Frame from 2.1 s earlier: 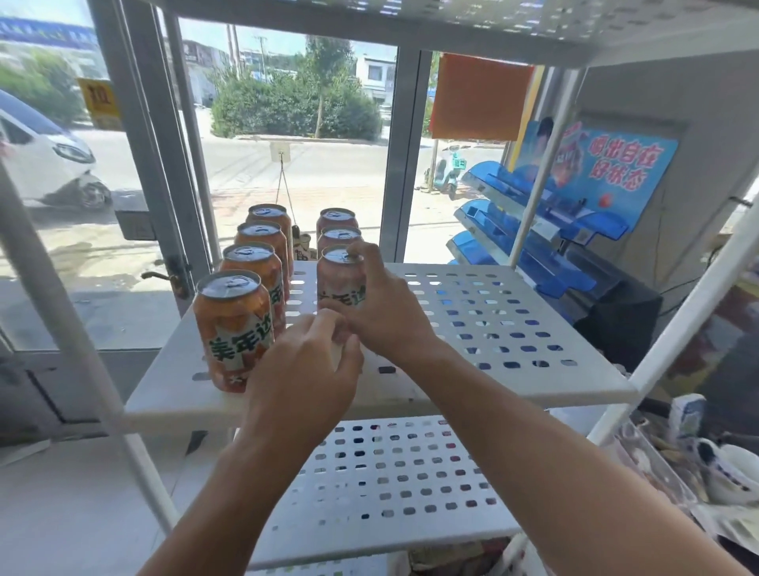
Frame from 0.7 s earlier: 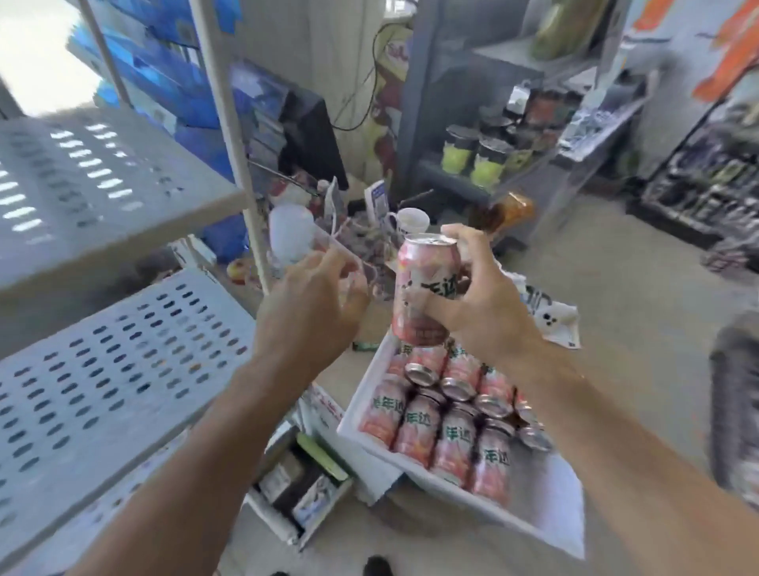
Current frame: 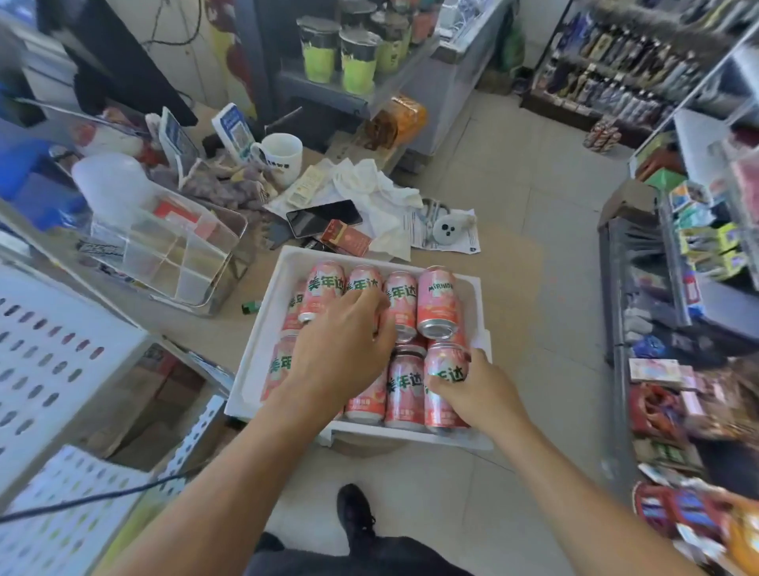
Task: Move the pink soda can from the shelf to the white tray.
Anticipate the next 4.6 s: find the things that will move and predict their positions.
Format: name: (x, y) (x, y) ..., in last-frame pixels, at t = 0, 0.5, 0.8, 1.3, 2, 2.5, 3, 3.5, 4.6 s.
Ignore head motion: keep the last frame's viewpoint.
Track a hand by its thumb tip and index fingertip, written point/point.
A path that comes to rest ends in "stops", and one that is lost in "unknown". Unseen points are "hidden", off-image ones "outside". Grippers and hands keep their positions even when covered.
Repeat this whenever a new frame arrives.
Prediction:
pink soda can: (445, 384) (448, 392) (437, 402) stops
left hand: (392, 307)/(386, 299) (392, 313)/(386, 306) (369, 306)/(363, 299) (242, 294)/(235, 289) unknown
right hand: (427, 377)/(460, 360) (453, 366)/(462, 375) (427, 340)/(425, 336) (305, 296)/(302, 262) outside unknown

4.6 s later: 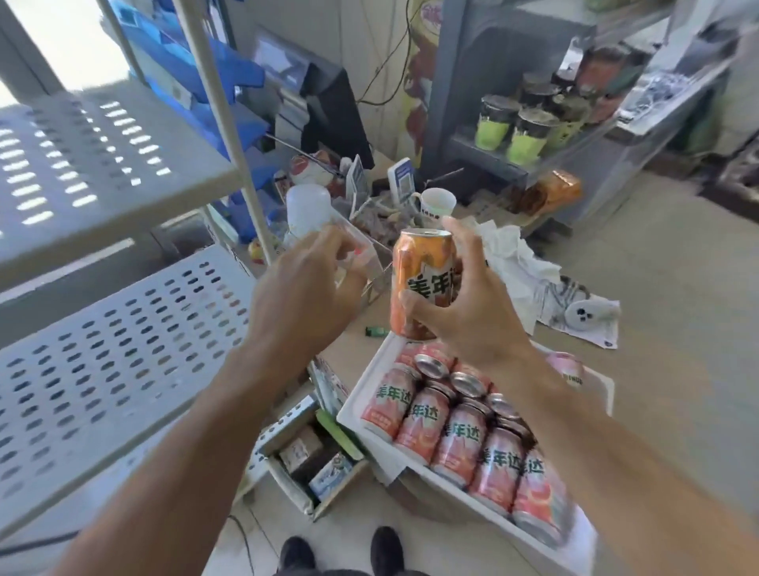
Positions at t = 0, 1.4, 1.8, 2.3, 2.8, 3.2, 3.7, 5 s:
orange soda can: (423, 283) (407, 405) stops
orange soda can: outside outside outside outside outside outside outside (448, 368)
left hand: (361, 254)/(356, 251) (287, 282)/(276, 271) outside outside outside outside outside (401, 296)/(396, 287)
right hand: (400, 294)/(443, 226) (355, 317)/(356, 272) (87, 262)/(53, 180) outside outside outside outside (431, 364)/(460, 331)

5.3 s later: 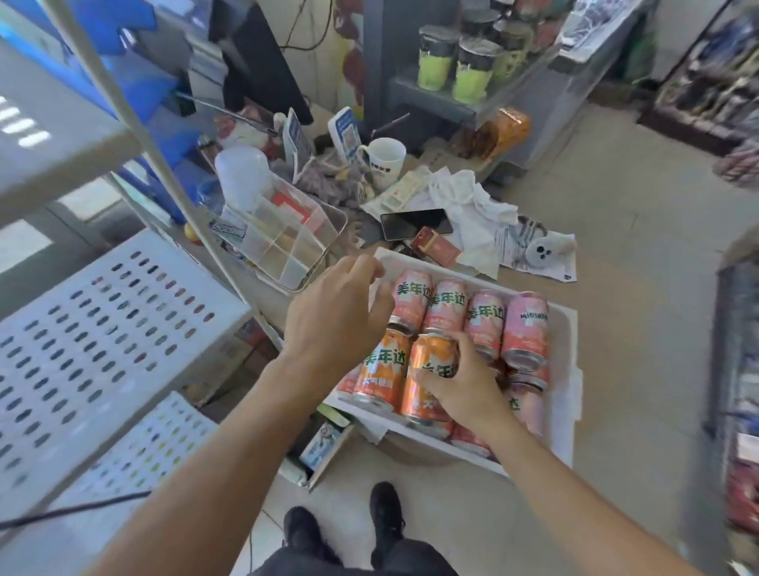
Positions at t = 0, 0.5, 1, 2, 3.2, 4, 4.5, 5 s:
pink soda can: outside outside outside outside outside outside (353, 241) (494, 344)
left hand: (389, 277)/(380, 268) (396, 283)/(386, 274) (352, 261)/(341, 249) outside outside outside (267, 213)/(258, 194) (440, 287)/(429, 268)
right hand: (412, 370)/(439, 333) (416, 374)/(444, 340) (404, 303)/(407, 262) outside outside outside (333, 257)/(385, 142) (474, 337)/(508, 299)

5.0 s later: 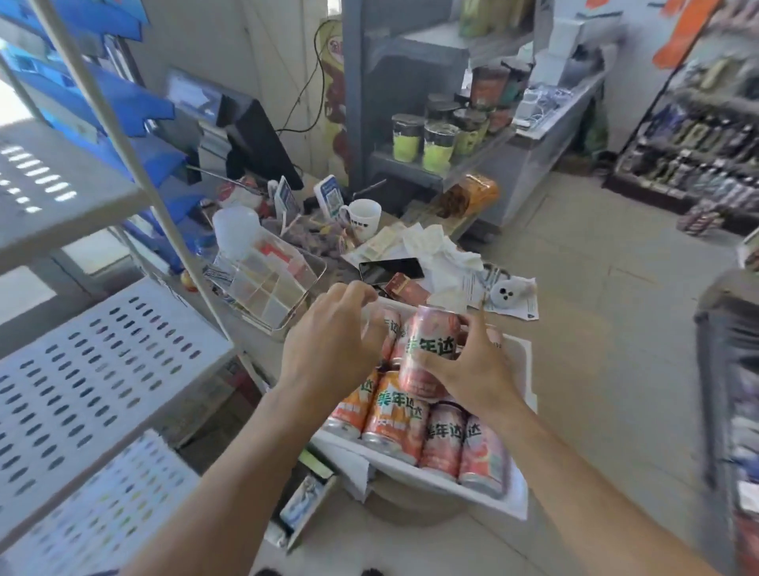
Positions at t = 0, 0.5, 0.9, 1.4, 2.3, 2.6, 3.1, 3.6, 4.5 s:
pink soda can: (429, 353) (432, 419) (432, 418) (423, 430) stops
pink soda can: outside outside outside outside outside outside outside outside (459, 394)
left hand: (380, 304)/(375, 290) (411, 341)/(403, 338) (378, 345)/(370, 333) (194, 332)/(190, 321) outside outside outside outside (384, 332)/(379, 325)
right hand: (420, 353)/(449, 321) (433, 407)/(452, 392) (430, 406)/(444, 393) (273, 344)/(281, 310) outside outside outside outside (437, 384)/(478, 346)

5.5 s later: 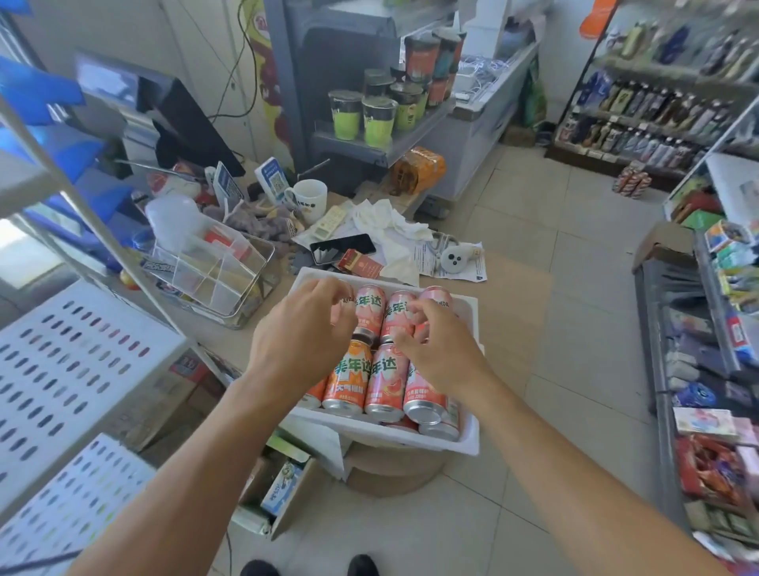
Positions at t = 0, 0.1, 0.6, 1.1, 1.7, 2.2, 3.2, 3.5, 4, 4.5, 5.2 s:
orange soda can: outside outside outside outside outside outside outside (149, 190) (353, 268) (383, 308) (377, 324)
left hand: (348, 293)/(343, 289) (313, 279)/(308, 272) outside outside unknown
right hand: (387, 324)/(396, 305) (355, 304)/(363, 274) outside outside unknown

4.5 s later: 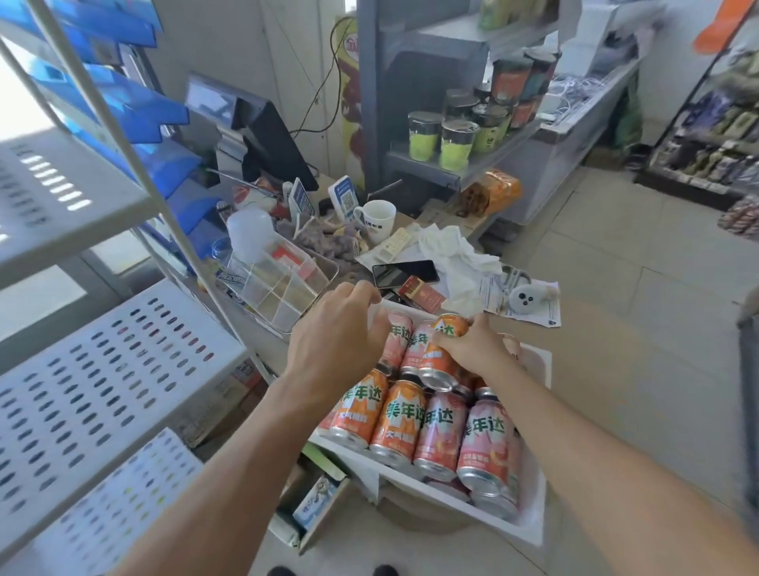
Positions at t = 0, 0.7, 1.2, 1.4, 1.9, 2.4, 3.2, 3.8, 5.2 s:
orange soda can: outside outside outside outside outside outside outside outside (384, 378)
left hand: (384, 302)/(379, 293) (343, 282)/(336, 276) (66, 255)/(54, 238) outside outside outside outside outside (338, 295)/(338, 292)
right hand: (430, 331)/(468, 320) (399, 299)/(419, 267) (144, 244)/(148, 182) outside outside outside outside outside (360, 354)/(405, 329)

